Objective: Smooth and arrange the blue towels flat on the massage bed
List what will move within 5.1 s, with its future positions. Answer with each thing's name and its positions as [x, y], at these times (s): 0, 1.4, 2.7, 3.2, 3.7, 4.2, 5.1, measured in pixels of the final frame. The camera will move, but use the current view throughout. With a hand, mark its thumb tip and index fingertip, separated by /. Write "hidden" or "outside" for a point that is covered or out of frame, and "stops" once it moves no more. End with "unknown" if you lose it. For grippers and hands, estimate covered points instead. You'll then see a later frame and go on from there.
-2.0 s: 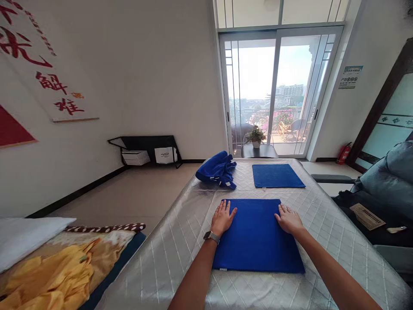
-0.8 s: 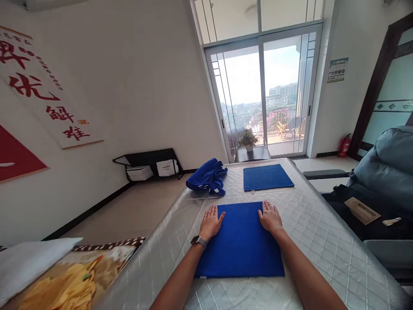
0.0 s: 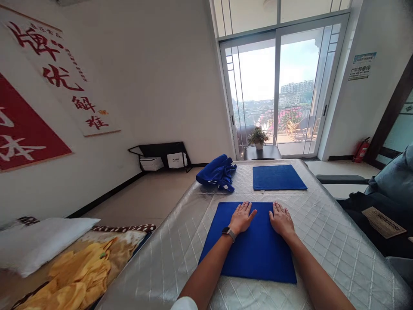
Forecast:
left hand: [255, 213]/[252, 204] [241, 213]/[244, 203] [219, 212]/[217, 206] [230, 215]/[227, 206] [239, 225]/[236, 213] [230, 219]/[224, 210] [273, 235]/[271, 220]

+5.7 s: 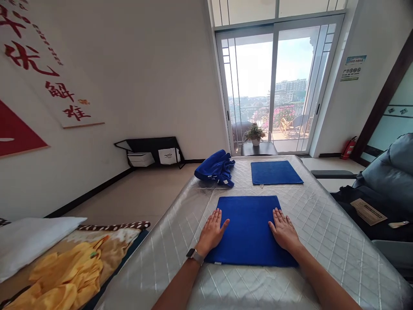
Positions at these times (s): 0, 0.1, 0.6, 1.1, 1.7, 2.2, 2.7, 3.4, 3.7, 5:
left hand: [227, 222]/[221, 211] [228, 223]/[221, 211] [227, 224]/[221, 212] [238, 226]/[235, 210] [265, 236]/[259, 220] [227, 244]/[221, 225] [227, 243]/[220, 226] [271, 260]/[266, 234] [269, 267]/[265, 239] [223, 262]/[214, 244]

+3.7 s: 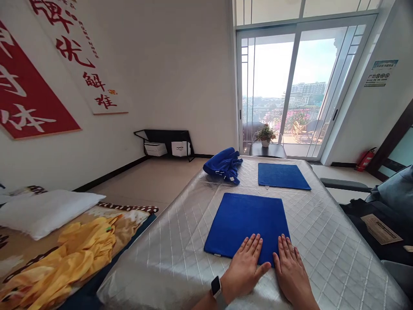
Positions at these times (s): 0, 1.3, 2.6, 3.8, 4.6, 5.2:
left hand: [266, 267]/[265, 240] [222, 255]/[215, 237] [230, 210]/[225, 201] [232, 209]/[226, 199] [272, 206]/[266, 198] [239, 201]/[234, 193]
right hand: [275, 258]/[277, 241] [268, 226]/[275, 215] [273, 226]/[277, 215] [271, 208]/[275, 200] stops

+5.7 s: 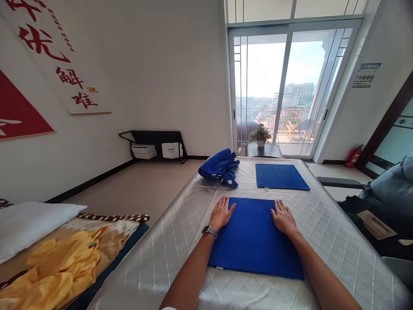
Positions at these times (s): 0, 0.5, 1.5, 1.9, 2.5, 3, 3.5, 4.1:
left hand: [235, 205]/[228, 198] [235, 206]/[227, 198] [259, 218]/[256, 205] [273, 219]/[268, 207] [233, 214]/[226, 204] [233, 214]/[225, 205] [233, 214]/[226, 204] [277, 240]/[277, 222]
right hand: [272, 211]/[276, 202] [272, 211]/[275, 202] [274, 219]/[278, 209] [274, 219]/[278, 209] [274, 219]/[278, 209] [274, 219]/[278, 209] [273, 229]/[279, 217] [275, 231]/[279, 218]

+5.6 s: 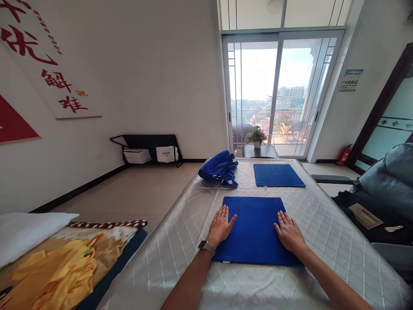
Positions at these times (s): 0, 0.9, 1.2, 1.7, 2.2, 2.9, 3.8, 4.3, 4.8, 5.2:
left hand: [236, 217]/[229, 207] [282, 246]/[279, 225] [274, 243]/[269, 224] [239, 243]/[231, 225] [239, 244]/[232, 224] [281, 258]/[276, 236] [236, 267]/[229, 242] [234, 263]/[224, 242] [270, 252]/[263, 230] [283, 236]/[275, 219]
right hand: [276, 226]/[279, 215] [278, 237]/[280, 223] [278, 237]/[280, 223] [278, 236]/[281, 223] [281, 245]/[284, 230] [281, 254]/[284, 237] [280, 253]/[283, 236] [277, 228]/[279, 216] stops

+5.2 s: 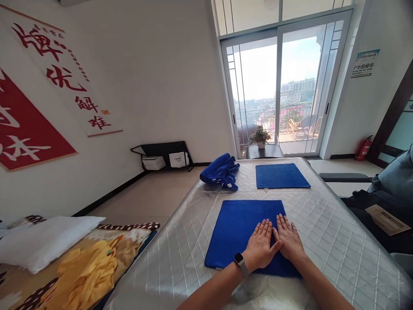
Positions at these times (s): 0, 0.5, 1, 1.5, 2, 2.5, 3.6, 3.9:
left hand: [279, 244]/[273, 224] [245, 225]/[238, 213] [228, 219]/[221, 210] [228, 219]/[221, 210] [238, 221]/[231, 209] [280, 220]/[275, 209] [233, 213]/[227, 204] [233, 213]/[226, 204]
right hand: [276, 232]/[276, 219] [274, 230]/[278, 217] [275, 230]/[278, 217] [273, 214]/[275, 205] unknown

